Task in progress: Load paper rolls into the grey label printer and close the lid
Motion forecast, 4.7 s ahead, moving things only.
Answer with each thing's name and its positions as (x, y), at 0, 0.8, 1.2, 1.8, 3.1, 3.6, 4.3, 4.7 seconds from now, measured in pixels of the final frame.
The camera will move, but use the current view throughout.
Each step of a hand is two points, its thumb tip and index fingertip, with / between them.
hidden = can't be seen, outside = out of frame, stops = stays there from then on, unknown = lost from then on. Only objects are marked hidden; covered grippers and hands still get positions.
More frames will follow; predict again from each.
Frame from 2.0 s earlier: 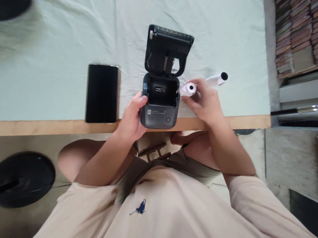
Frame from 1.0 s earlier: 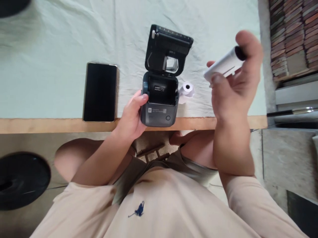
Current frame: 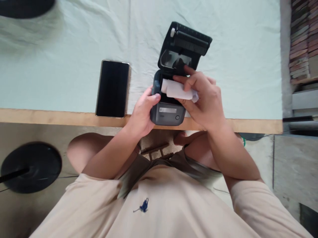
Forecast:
grey label printer: (168, 102) (170, 97) (173, 98) (170, 100) (172, 99) (172, 98) (171, 99) (170, 103)
thin paper roll with wide black core: (179, 90) (171, 100) (173, 115) (169, 119) (262, 69) (221, 79) stops
thicker paper roll with narrow core: (199, 88) (199, 88) (199, 88) (199, 88) (199, 88) (199, 88) (224, 75) (181, 95)
left hand: (161, 92)/(166, 89) (170, 104)/(163, 91) (171, 115)/(162, 89) (152, 92)/(159, 96) (163, 95)/(167, 92) (162, 92)/(165, 95) (164, 95)/(167, 92) (167, 96)/(170, 92)
right hand: (177, 96)/(183, 94) (184, 114)/(188, 111) (210, 83)/(210, 54) (177, 108)/(179, 91) (254, 78)/(265, 45) (214, 86)/(227, 70) (213, 98)/(257, 55) (181, 102)/(181, 93)

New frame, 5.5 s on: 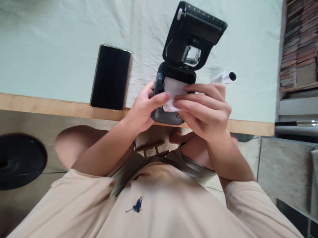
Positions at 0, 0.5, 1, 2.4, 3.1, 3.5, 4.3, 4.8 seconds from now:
grey label printer: (174, 93) (177, 96) (177, 97) (176, 93) (174, 94) (175, 95) (178, 99) (178, 93)
thin paper roll with wide black core: (224, 79) (224, 79) (224, 79) (224, 79) (224, 77) (232, 78) (181, 90) (180, 89)
thicker paper roll with narrow core: (174, 92) (175, 114) (173, 115) (213, 84) (202, 89) stops
left hand: (171, 88)/(170, 87) (176, 111)/(170, 82) (158, 84)/(162, 89) (163, 84)/(168, 87) (163, 84)/(166, 87) (164, 86)/(165, 90) (174, 94)/(172, 88) (173, 86)/(171, 86)
right hand: (178, 109)/(176, 108) (215, 82)/(221, 50) (184, 101)/(184, 71) (199, 90)/(202, 77) (209, 82)/(235, 56) (226, 73)/(234, 61) (191, 93)/(181, 83) (173, 110)/(171, 106)

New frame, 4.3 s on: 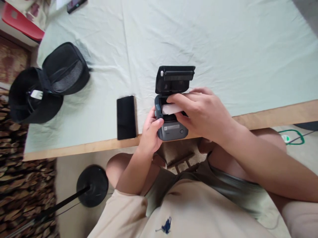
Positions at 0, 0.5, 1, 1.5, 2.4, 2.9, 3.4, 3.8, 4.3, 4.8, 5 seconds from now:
thin paper roll with wide black core: (172, 108) (167, 110) (170, 117) (171, 130) (170, 131) (172, 114) (172, 114) (224, 56) (221, 76) stops
thicker paper roll with narrow core: (194, 98) (194, 98) (194, 98) (194, 98) (194, 98) (194, 98) (194, 98) (194, 98) (194, 98) (195, 93) (200, 92)
left hand: (164, 115)/(165, 109) (157, 112)/(162, 109) (169, 123)/(164, 108) (150, 116)/(160, 107) (151, 108)/(159, 109) (150, 106)/(162, 109) (159, 110)/(164, 110) (155, 108)/(162, 109) (156, 108)/(162, 110) (153, 107)/(163, 107) (155, 107)/(164, 107)
right hand: (182, 107)/(171, 103) (164, 130)/(166, 126) (183, 82)/(174, 66) (168, 111)/(160, 102) (174, 120)/(161, 107) (184, 88)/(182, 91) (178, 111)/(173, 105) (227, 57)/(230, 54) (218, 84)/(220, 60) (193, 100)/(188, 81) (193, 102)/(198, 80)

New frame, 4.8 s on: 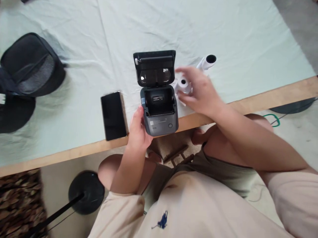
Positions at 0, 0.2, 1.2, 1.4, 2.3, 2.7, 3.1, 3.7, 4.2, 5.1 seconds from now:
thin paper roll with wide black core: (206, 63) (206, 63) (206, 63) (206, 63) (206, 63) (206, 63) (206, 63) (206, 63) (203, 63) (162, 102)
thicker paper roll with narrow core: (183, 85) (184, 83) (160, 111) (161, 120) (160, 124) (161, 105) (164, 107) (189, 83) (183, 84) (183, 84)
left hand: (141, 103)/(151, 102) (143, 103)/(152, 102) (161, 116)/(152, 101) (162, 121)/(147, 98) (144, 106)/(148, 106) (154, 110)/(153, 101) (156, 111)/(153, 100) (152, 107)/(152, 98) stops
right hand: (182, 92)/(175, 73) (180, 93)/(183, 69) (173, 83)/(173, 55) (175, 74)/(170, 54) (160, 118)/(157, 91) (167, 101)/(167, 102) (171, 105)/(163, 97) (179, 93)/(179, 80) (196, 72)/(198, 56) (170, 102)/(162, 96)

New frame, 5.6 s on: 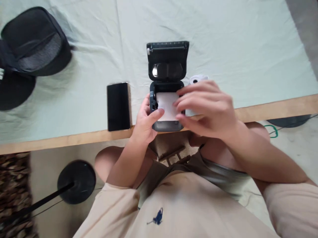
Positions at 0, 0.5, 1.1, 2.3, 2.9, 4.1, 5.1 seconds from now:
thin paper roll with wide black core: (167, 104) (171, 121) (165, 123) (230, 52) (226, 66) stops
thicker paper roll with narrow core: (196, 81) (196, 81) (196, 81) (196, 81) (196, 81) (177, 99) (173, 120)
left hand: (165, 105)/(159, 94) (165, 110)/(161, 95) (149, 103)/(156, 100) (157, 100)/(160, 95) (159, 100)/(161, 94) (164, 103)/(159, 92) (169, 113)/(158, 93)
right hand: (177, 114)/(178, 113) (179, 104)/(171, 87) (174, 114)/(166, 92) (228, 70)/(229, 29) (215, 77)/(229, 48) (183, 99)/(174, 93) (180, 93)/(181, 66)

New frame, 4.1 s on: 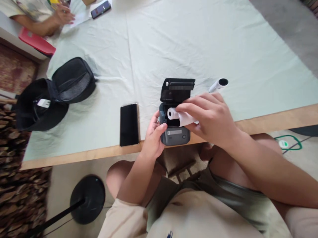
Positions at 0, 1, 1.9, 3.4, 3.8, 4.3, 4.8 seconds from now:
thicker paper roll with narrow core: (179, 116) (177, 135) (176, 136) (182, 120) (208, 95) (195, 103) (195, 103)
left hand: (168, 121)/(164, 110) (173, 129)/(163, 111) (161, 117)/(164, 119) (171, 121)/(173, 115) (166, 117)/(169, 115) (158, 115)/(163, 117) (159, 115)/(164, 116)
right hand: (185, 116)/(176, 111) (180, 112)/(180, 89) (176, 127)/(178, 106) (187, 121)/(178, 110) (195, 98)/(203, 88) (197, 103)/(200, 85) (214, 86)/(222, 66)

